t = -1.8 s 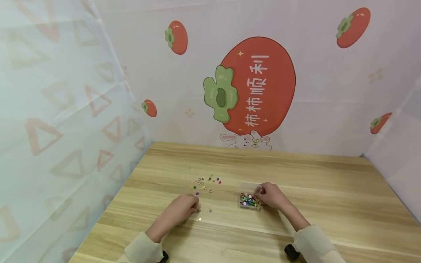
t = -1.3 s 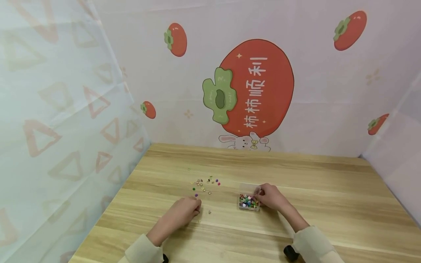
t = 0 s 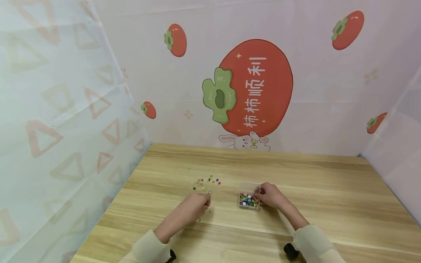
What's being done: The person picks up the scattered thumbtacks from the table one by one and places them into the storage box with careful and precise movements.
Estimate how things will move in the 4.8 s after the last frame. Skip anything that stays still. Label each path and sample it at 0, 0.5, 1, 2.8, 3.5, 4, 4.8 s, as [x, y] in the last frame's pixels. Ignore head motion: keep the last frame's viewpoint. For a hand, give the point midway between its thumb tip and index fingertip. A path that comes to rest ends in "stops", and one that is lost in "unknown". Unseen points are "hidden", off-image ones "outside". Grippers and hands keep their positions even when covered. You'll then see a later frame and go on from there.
dark metallic thumbtack: [209, 206] [231, 202] hidden hidden hidden hidden hidden
small metallic thumbtack: hidden hidden hidden hidden [200, 207] [209, 205] [243, 202]
left hand: [205, 208] [229, 205] [247, 201] unknown

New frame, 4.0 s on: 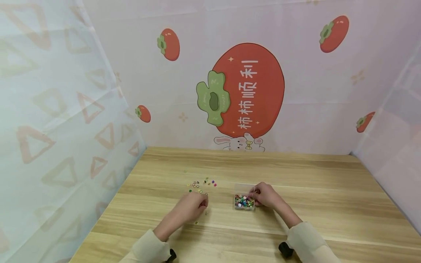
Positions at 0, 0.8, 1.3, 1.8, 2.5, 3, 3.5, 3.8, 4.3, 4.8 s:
small metallic thumbtack: [205, 207] [238, 202] hidden hidden hidden hidden hidden hidden hidden hidden
shiny gold thumbtack: [196, 223] [196, 223] [196, 223] [196, 223] [196, 223] [197, 223] [198, 223] [201, 220] [212, 213] [227, 208]
left hand: [203, 208] [234, 206] [246, 200] [235, 201] [208, 212] [196, 224] [195, 224] [199, 219] [208, 215] [224, 211]

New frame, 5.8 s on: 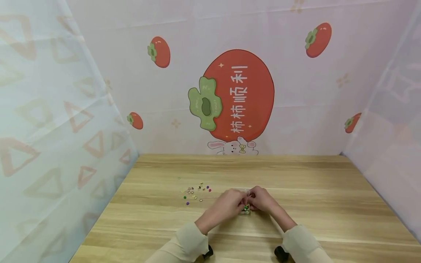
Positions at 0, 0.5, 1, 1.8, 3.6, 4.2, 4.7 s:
pale brass thumbtack: hidden hidden hidden [205, 216] hidden [236, 203] hidden
left hand: [242, 205] [239, 204] [221, 202] [201, 214] unknown

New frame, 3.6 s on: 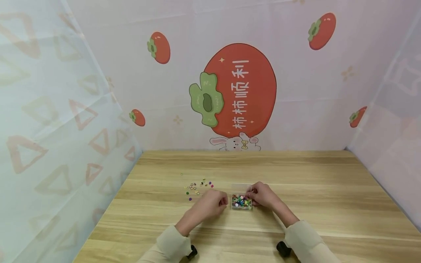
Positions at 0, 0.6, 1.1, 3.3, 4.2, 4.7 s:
silvery gold thumbtack: [203, 196] [203, 196] [203, 196] hidden [208, 200] [215, 199]

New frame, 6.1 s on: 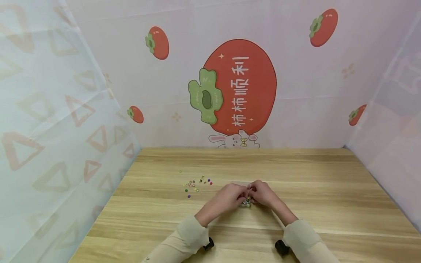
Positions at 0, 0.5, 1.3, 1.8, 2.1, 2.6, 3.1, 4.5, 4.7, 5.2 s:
purple thumbtack: [189, 196] [189, 196] [189, 196] [188, 196] [190, 196] [195, 196] [214, 196] hidden hidden hidden
left hand: [243, 199] [230, 198] [194, 198] [187, 198] [186, 198] [193, 199] [212, 199] [244, 199] [240, 199] [215, 198]

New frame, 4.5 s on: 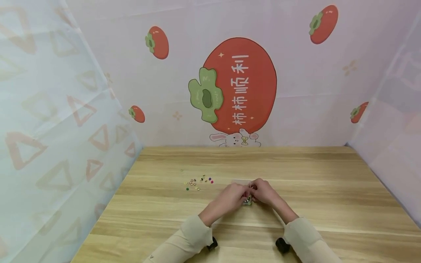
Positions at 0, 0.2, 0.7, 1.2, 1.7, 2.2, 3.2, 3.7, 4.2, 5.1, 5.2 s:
left hand: [245, 197] [240, 197] [216, 196] [185, 190] stops

